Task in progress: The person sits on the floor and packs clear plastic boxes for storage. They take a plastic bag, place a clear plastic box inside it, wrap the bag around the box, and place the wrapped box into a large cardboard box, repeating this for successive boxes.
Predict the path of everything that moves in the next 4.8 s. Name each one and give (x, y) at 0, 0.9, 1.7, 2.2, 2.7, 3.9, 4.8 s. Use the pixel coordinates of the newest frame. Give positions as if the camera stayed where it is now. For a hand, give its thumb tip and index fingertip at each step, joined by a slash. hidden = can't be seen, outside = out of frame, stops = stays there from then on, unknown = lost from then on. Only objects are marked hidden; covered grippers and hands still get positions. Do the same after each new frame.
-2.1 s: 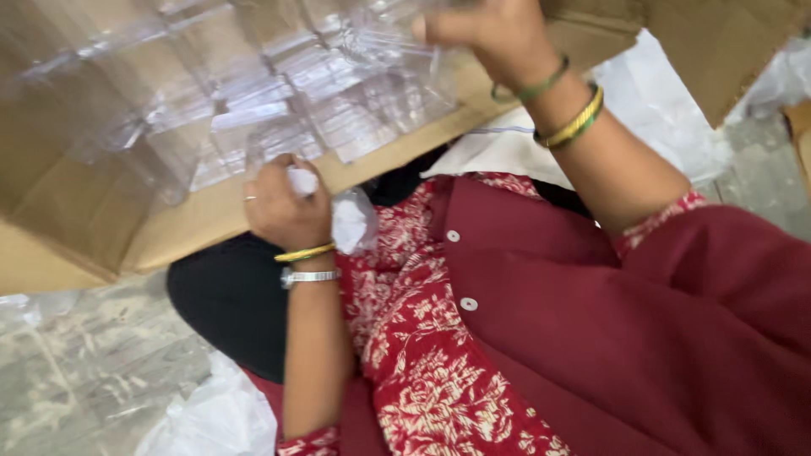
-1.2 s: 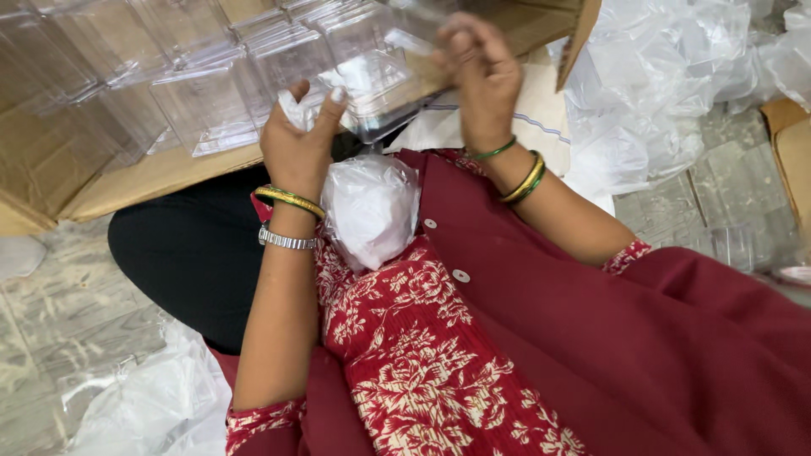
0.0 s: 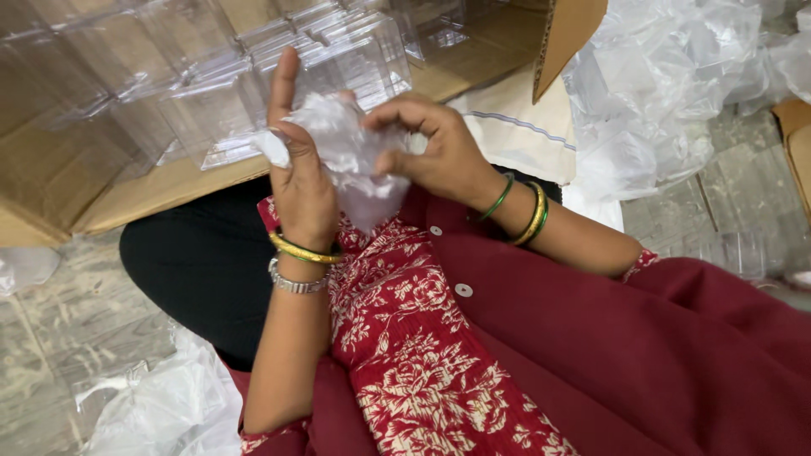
bunch of thin white plastic bags: (348, 158) (364, 197) (356, 186) (331, 182) (347, 196) (372, 184) (321, 146)
clear plastic box: (361, 70) (361, 70) (361, 70) (361, 70) (352, 77) (659, 133) (641, 134)
thin translucent plastic bag: hidden (388, 202) (346, 214) (311, 77) (312, 112) (657, 134) (641, 134)
large cardboard box: (253, 76) (253, 76) (253, 76) (253, 76) (253, 76) (253, 76) (262, 40)
left hand: (279, 131)/(284, 69) (356, 142)/(334, 139) (331, 134)/(350, 149) (300, 95)/(298, 89) (308, 123)/(293, 103) (371, 127)/(367, 104) (301, 84)/(289, 74)
right hand: (380, 150)/(380, 125) (379, 146)/(379, 138) (389, 143)/(389, 151) (392, 48)/(397, 32) (401, 58)/(385, 39) (645, 71)/(669, 71) (591, 5)/outside

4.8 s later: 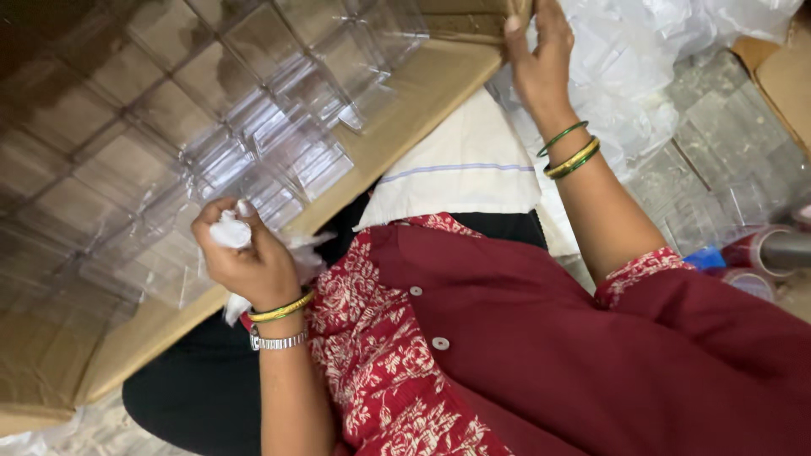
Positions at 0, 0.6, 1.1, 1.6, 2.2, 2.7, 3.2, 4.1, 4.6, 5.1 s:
bunch of thin white plastic bags: (285, 257) (265, 238) (278, 248) (321, 285) (333, 310) (351, 316) (362, 331) (321, 309) (330, 300) (341, 300)
clear plastic box: hidden hidden (327, 92) (342, 244) (343, 240) (346, 220) (348, 240) (302, 177) stops
thin translucent plastic bag: hidden hidden hidden hidden hidden hidden hidden hidden (320, 340) (339, 309)
large cardboard box: (209, 146) (215, 168) stops
left hand: (247, 207)/(232, 203) (278, 208)/(262, 198) (261, 203)/(248, 195) (249, 251)/(272, 209) (271, 258)/(280, 215) (311, 254)/(308, 209) (316, 268)/(320, 219) (288, 268)/(259, 257) (290, 266)/(273, 249) (293, 255)/(283, 257)

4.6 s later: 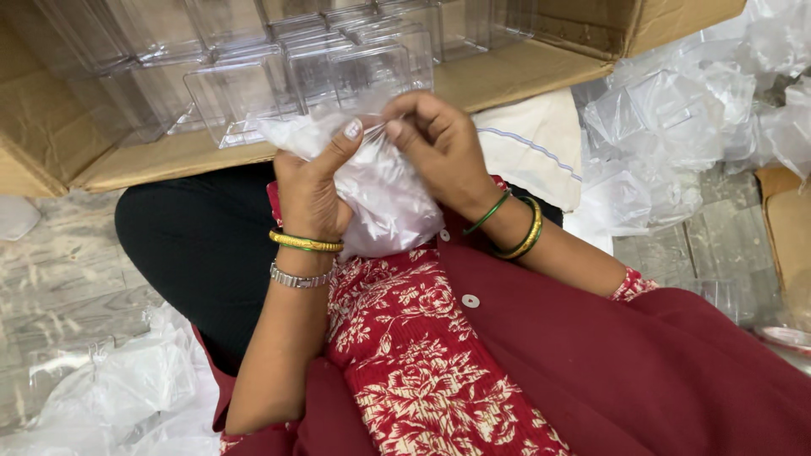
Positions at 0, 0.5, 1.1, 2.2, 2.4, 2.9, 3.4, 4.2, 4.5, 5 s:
bunch of thin white plastic bags: (367, 184) (370, 196) (344, 177) (400, 187) (395, 174) (399, 175) (410, 176) (391, 185) (393, 195) (350, 168)
clear plastic box: (370, 82) (370, 82) (370, 82) (489, 238) (607, 140) (640, 175) (664, 154) stops
thin translucent plastic bag: (387, 171) (408, 161) (443, 111) (508, 237) (609, 140) (641, 175) (664, 154) stops
thin translucent plastic bag: hidden hidden hidden hidden hidden hidden hidden (413, 170) (413, 181) (368, 85)
left hand: (353, 130)/(341, 112) (351, 130)/(338, 130) (339, 116)/(328, 116) (411, 137)/(400, 149) (402, 134)/(385, 123) (405, 135)/(395, 117) (426, 143)/(406, 125) (383, 134)/(367, 126) (381, 122)/(390, 130) (367, 71)/(344, 78)
right hand: (390, 131)/(386, 122) (418, 116)/(415, 114) (437, 70)/(441, 62) (483, 177)/(465, 180) (639, 130)/(624, 128) (642, 148)/(660, 134) (462, 167)/(463, 145) (441, 131)/(433, 134) (452, 109)/(440, 127) (436, 62)/(447, 26)

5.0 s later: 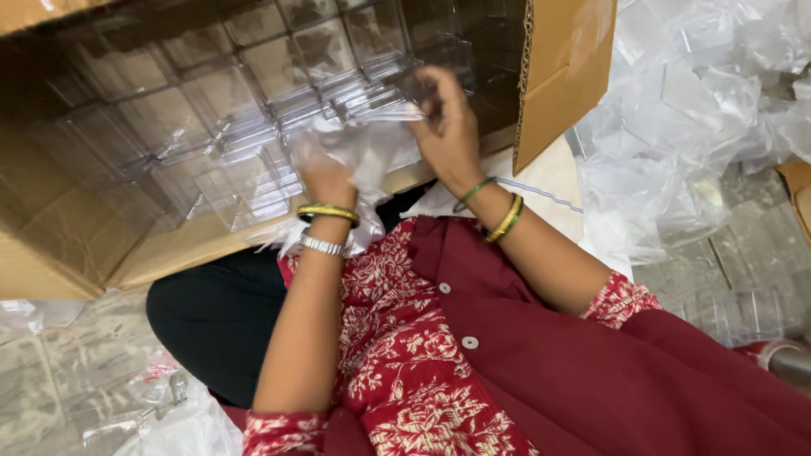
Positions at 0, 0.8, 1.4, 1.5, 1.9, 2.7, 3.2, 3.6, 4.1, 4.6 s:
bunch of thin white plastic bags: (348, 225) (359, 214) (374, 240) (375, 248) (392, 241) (392, 246) (382, 246) (362, 251) (357, 257) (356, 256)
clear plastic box: (387, 127) (389, 139) (389, 169) (396, 178) (439, 199) (616, 171) (626, 173) (629, 179) (632, 187) hidden
thin translucent plastic bag: (355, 149) (380, 153) (386, 185) (393, 195) (442, 201) (615, 171) (626, 173) (629, 179) (632, 187) hidden
flat packet of white plastic bags: (606, 253) (606, 253) (606, 253) (606, 253) (606, 253) (606, 253) (606, 253) (606, 253) (606, 253) (611, 134)
left hand: (353, 136)/(333, 144) (351, 141)/(351, 136) (351, 162)/(349, 156) (357, 164)/(361, 157) (396, 171)/(403, 180) (409, 193)/(412, 189) (409, 203)/(410, 209) (412, 222)/(409, 217) (401, 218)/(400, 220) (398, 220)/(397, 221)
right hand: (415, 121)/(419, 89) (426, 142)/(416, 102) (430, 147)/(403, 139) (430, 148)/(405, 143) (459, 182)/(428, 184) (594, 175)/(661, 171) (570, 124)/(643, 106) unknown

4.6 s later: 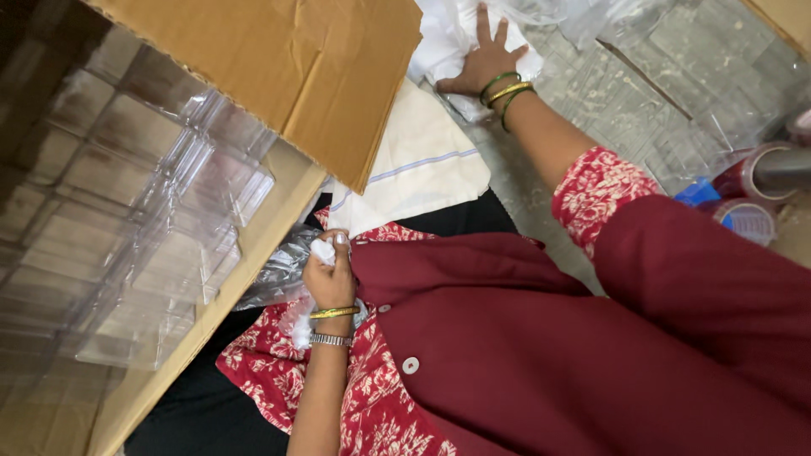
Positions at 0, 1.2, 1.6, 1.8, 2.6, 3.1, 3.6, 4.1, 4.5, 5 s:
bunch of thin white plastic bags: (323, 294) (315, 299) (319, 303) (316, 303) (297, 319) (245, 411) (223, 421) (261, 390) (270, 397) (286, 359)
clear plastic box: (231, 184) (231, 184) (231, 184) (231, 184) (231, 184) (231, 184) (231, 184) (231, 184) (231, 184) (190, 245)
thin translucent plastic bag: hidden hidden hidden hidden hidden hidden hidden outside outside (172, 354)
flat packet of white plastic bags: (475, 57) (662, 101) (563, 38) (553, 64) (492, 226) stops
left hand: (342, 236)/(343, 236) (341, 243)/(338, 241) (338, 246)/(337, 245) (336, 247)/(337, 246) (276, 287)/(248, 292) (171, 401)/(165, 383) outside/(116, 401) (187, 362)/(172, 362) (170, 372)/(191, 364) (171, 296)/(161, 304)
right hand: (427, 93)/(471, 52) (717, 66)/(725, 47) outside unknown

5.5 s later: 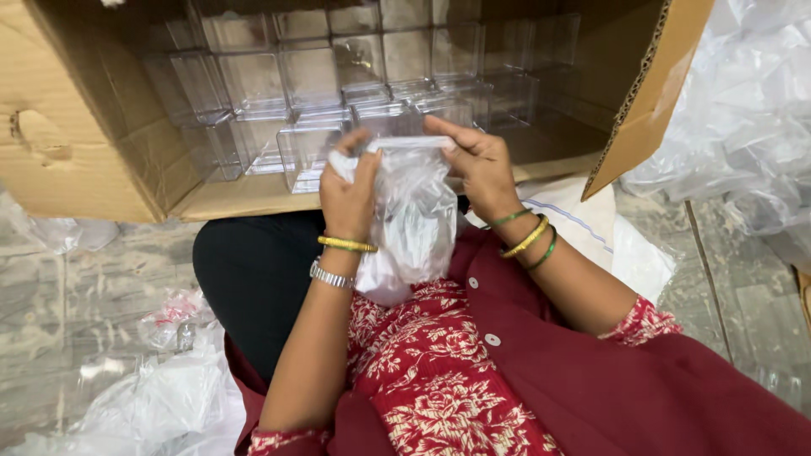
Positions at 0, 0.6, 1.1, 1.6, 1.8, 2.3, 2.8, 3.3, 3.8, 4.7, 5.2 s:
bunch of thin white plastic bags: (378, 260) (369, 286) (372, 255) (376, 265) (389, 266) (337, 285) (334, 283) (348, 300) (305, 247) (342, 297) (385, 296)
clear plastic box: (408, 158) (435, 288) (546, 226) (646, 170) (694, 157) stops
thin translucent plastic bag: (412, 203) (467, 301) (582, 218) (648, 170) (694, 157) stops
clear plastic box: (308, 158) (308, 158) (308, 158) (308, 158) (308, 158) (308, 158) (308, 158) (308, 158) (305, 154) (374, 213) (567, 281)
thin translucent plastic bag: hidden hidden hidden hidden hidden hidden (338, 258) (332, 292) (273, 159) (323, 207) (543, 295)
left hand: (374, 157)/(365, 154) (394, 208)/(390, 223) (363, 189)/(380, 189) (387, 218)/(381, 213) (401, 217)/(386, 213) (316, 209)/(318, 201) (316, 211)/(305, 207) (298, 214)/(319, 222) (261, 179)/(256, 163) (319, 211)/(323, 201) (421, 241)/(415, 236)
right hand: (443, 151)/(430, 127) (441, 237)/(426, 246) unknown

